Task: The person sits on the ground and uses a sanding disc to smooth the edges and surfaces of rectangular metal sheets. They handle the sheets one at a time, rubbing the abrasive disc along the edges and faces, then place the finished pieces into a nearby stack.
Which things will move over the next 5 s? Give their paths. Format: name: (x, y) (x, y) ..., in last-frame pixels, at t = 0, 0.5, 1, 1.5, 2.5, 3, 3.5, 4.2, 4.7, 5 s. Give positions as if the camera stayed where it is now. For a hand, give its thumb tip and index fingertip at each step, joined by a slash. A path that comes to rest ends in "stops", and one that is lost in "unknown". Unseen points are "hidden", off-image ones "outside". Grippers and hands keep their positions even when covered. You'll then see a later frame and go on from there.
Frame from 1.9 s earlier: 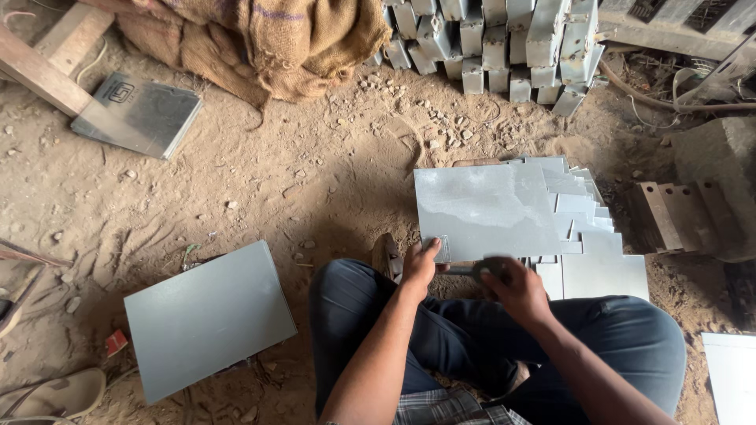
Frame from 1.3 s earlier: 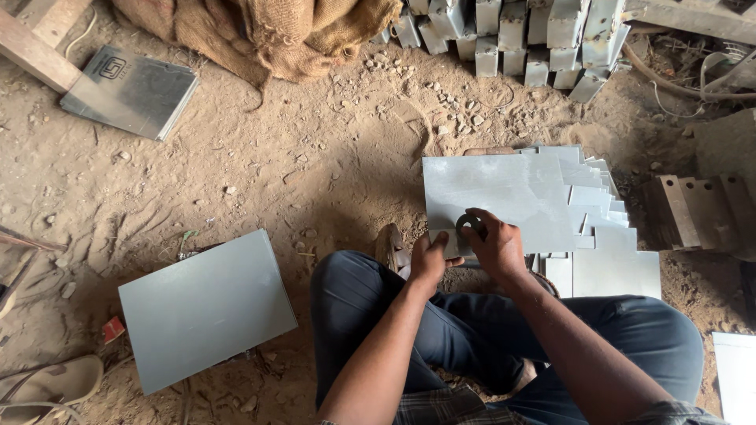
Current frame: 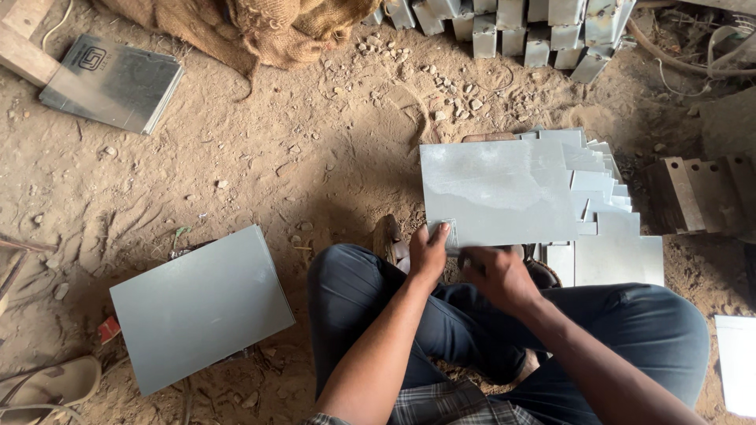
dark round sanding disc: (471, 261) (472, 240) (471, 243) (469, 233) (500, 263) stops
left hand: (445, 222)/(447, 232) (445, 220)/(449, 228) (445, 223)/(447, 229) (445, 223)/(447, 227) (442, 220)/(446, 225) (445, 251)/(411, 213) (441, 251)/(430, 216) (443, 251)/(433, 217) (442, 251)/(434, 217) (440, 256)/(411, 210)
right hand: (464, 269)/(459, 249) (466, 242)/(470, 221) (462, 242)/(469, 230) (459, 232)/(466, 221) (495, 261)/(502, 244) stops

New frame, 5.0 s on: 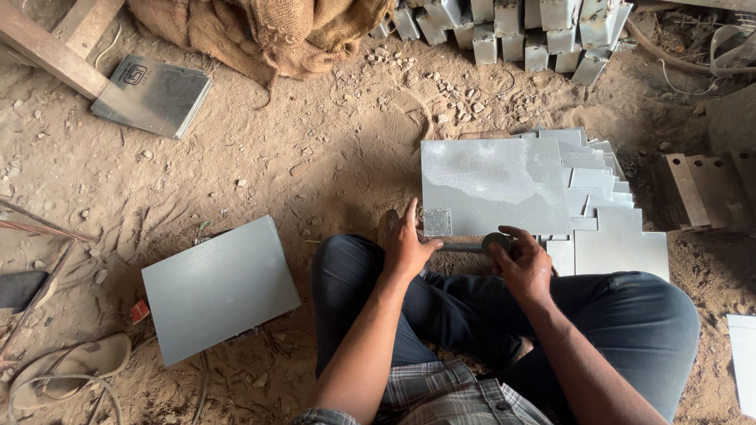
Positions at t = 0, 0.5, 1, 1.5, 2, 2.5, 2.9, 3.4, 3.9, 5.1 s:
dark round sanding disc: (496, 247) (496, 246) (496, 246) (496, 246) (497, 245) (495, 244) (493, 237) (453, 193) (444, 194) (417, 196)
left hand: (441, 243)/(413, 200) (437, 238)/(427, 222) (441, 238)/(426, 221) (444, 237)/(428, 221) (445, 236)/(428, 222) (452, 239)/(422, 216) (440, 212)/(445, 218) (437, 214)/(446, 213) (437, 213)/(445, 211) (438, 210)/(447, 219)
right hand: (491, 245)/(501, 229) (491, 246)/(502, 229) (491, 245)/(502, 229) (491, 245)/(502, 228) (492, 244)/(502, 228) (490, 244)/(502, 228) (489, 242)/(500, 229) (455, 197)/(458, 189) (440, 197)/(441, 189) (413, 201)/(414, 196)

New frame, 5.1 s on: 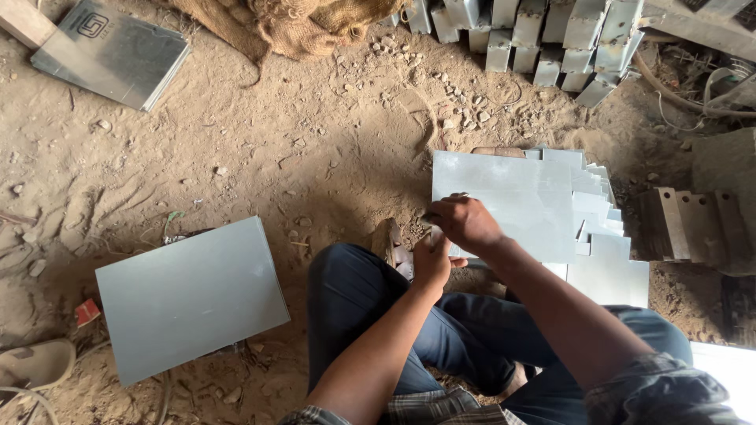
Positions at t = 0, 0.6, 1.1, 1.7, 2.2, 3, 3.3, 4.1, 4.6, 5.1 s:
grey metal sheet with a pale stain: (503, 207) (504, 208) (505, 207) (504, 207) (506, 204) (507, 208) (516, 216) stops
dark round sanding disc: (435, 216) (443, 216) (439, 222) (473, 225) (476, 268) (484, 309) (497, 297) (494, 287) stops
left hand: (449, 231)/(457, 240) (448, 234)/(457, 237) (450, 236)/(458, 238) (447, 235)/(453, 235) (447, 233)/(451, 238) (448, 235)/(451, 239) (430, 222)/(445, 235) (433, 263)/(431, 245) (447, 262)/(431, 249) (445, 262)/(431, 248)
right hand: (431, 222)/(431, 215) (438, 222)/(433, 215) (440, 229)/(430, 219) (468, 225)/(478, 224) (471, 267)/(472, 267) (479, 308)/(480, 309) (491, 295)/(496, 295) (489, 285)/(494, 286) stops

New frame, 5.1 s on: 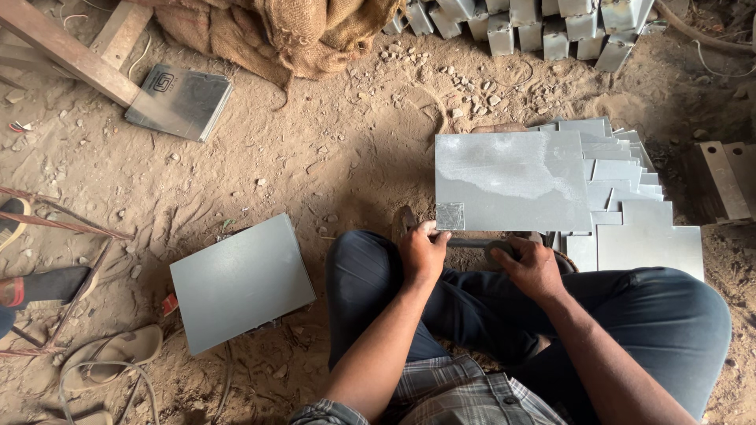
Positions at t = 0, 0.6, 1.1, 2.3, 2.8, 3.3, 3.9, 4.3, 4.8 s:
dark round sanding disc: (500, 253) (502, 253) (500, 254) (500, 252) (496, 254) (496, 254) (495, 253) (476, 208) (462, 257)
left hand: (448, 233)/(435, 222) (461, 235)/(446, 195) (460, 235)/(447, 201) (456, 235)/(435, 214) (460, 235)/(446, 200) (459, 234)/(446, 200) (450, 210)/(446, 215) (444, 211)/(454, 216) (446, 210)/(454, 219)
right hand: (494, 252)/(500, 251) (494, 253)/(503, 252) (493, 253)/(501, 251) (493, 253)/(501, 250) (489, 254)/(498, 251) (489, 254)/(499, 254) (488, 252)/(498, 250) (471, 204)/(481, 208) (453, 256)/(461, 260)

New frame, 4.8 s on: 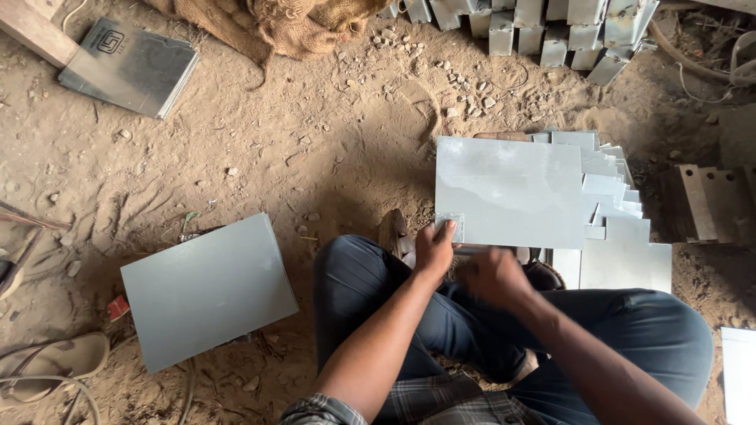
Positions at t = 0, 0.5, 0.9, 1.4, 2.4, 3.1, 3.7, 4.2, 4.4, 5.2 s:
grey metal sheet with a pale stain: (509, 192) (509, 192) (510, 191) (510, 193) (516, 191) (519, 187) (520, 189) (516, 178) (521, 178) (528, 176)
dark round sanding disc: (469, 272) (471, 202) (443, 203) (533, 215) (576, 237) (574, 238) (577, 239) (540, 251) (524, 254) (549, 247)
small square metal template: (450, 228) (449, 228) (449, 226) (452, 227) (484, 245) (485, 242) (457, 213) (455, 203) (447, 184) (450, 191)
left hand: (452, 220)/(458, 230) (452, 221)/(459, 225) (453, 221)/(459, 231) (453, 220)/(460, 225) (482, 250)/(483, 254) (486, 256)/(481, 261) (451, 217)/(453, 220) (446, 200)/(440, 202) (440, 179)/(434, 179) (444, 189)/(435, 194)
right hand: (460, 271)/(467, 275) (468, 205)/(474, 201) (436, 205)/(439, 200) (528, 215)/(532, 221) (588, 236)/(569, 231) (583, 235)/(565, 230) (590, 236)/(567, 230) (555, 245)/(541, 241) (533, 251)/(524, 244) (550, 243)/(549, 242)

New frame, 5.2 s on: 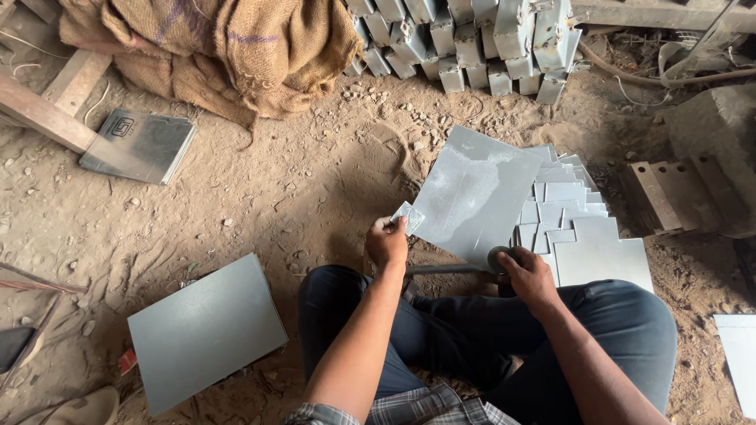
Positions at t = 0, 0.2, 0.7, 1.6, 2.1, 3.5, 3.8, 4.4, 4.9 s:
grey metal sheet with a pale stain: (475, 197) (476, 198) (466, 208) stops
small square metal template: (409, 218) (407, 220) (422, 255) (424, 254) stops
left hand: (402, 218)/(396, 224) (404, 219)/(397, 223) (421, 256)/(418, 263) (418, 251)/(410, 257) (422, 255)/(412, 264) (430, 276)/(414, 257) stops
right hand: (499, 254)/(502, 255) (500, 255)/(504, 256) (511, 251)/(515, 251) (508, 255)/(518, 253) (506, 258)/(512, 260) stops

